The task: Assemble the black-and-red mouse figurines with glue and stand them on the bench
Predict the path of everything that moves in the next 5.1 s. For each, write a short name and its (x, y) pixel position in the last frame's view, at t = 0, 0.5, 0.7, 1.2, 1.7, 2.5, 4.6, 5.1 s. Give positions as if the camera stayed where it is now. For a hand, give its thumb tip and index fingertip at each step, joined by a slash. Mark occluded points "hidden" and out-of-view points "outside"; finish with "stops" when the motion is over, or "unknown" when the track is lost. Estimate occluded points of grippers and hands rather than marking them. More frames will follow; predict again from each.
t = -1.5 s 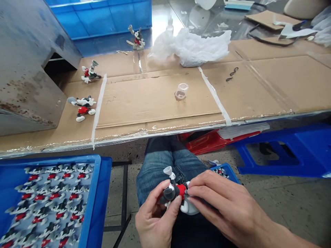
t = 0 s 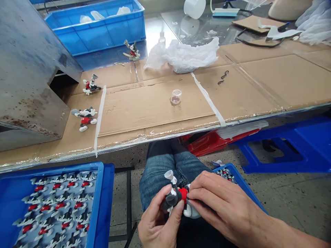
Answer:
black-and-red mouse figurine with grey base: (182, 194) (177, 191) (157, 178) (132, 136) (151, 144) (156, 151) (105, 68) (103, 70)
left hand: (181, 198)/(167, 185) (179, 194)/(162, 182) (157, 178)/(143, 167) (132, 138)/(117, 125) (152, 145)/(132, 135) (161, 155)/(141, 144) (106, 61)/(105, 61) (102, 62)/(102, 64)
right hand: (194, 195)/(189, 204) (192, 200)/(187, 197) (208, 175)/(200, 165) (211, 131)/(205, 127) (181, 151)/(172, 145) (176, 150)/(170, 147) unknown

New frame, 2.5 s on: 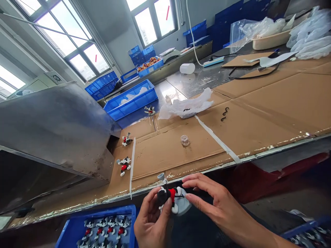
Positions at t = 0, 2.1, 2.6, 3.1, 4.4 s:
black-and-red mouse figurine with grey base: (172, 195) (136, 129) (134, 129) (134, 132) (138, 134)
left hand: (174, 198)/(161, 189) (136, 126)/(135, 125) (134, 126)/(134, 126) (133, 128)/(131, 127) (139, 132)/(138, 131)

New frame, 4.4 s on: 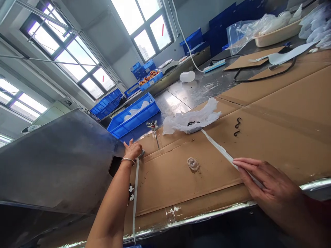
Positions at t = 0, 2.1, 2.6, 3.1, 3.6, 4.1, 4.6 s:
left hand: (142, 151)/(141, 150) (152, 122)/(150, 122) (143, 144)/(142, 145) (145, 148)/(143, 147) stops

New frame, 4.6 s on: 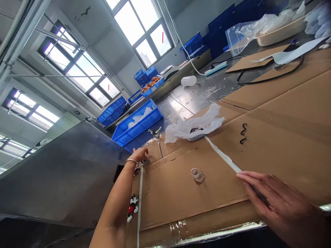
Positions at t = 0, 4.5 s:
black-and-red mouse figurine with grey base: (144, 160) outside
left hand: (148, 157)/(147, 154) outside/(145, 241)
right hand: (248, 181)/(238, 175) outside

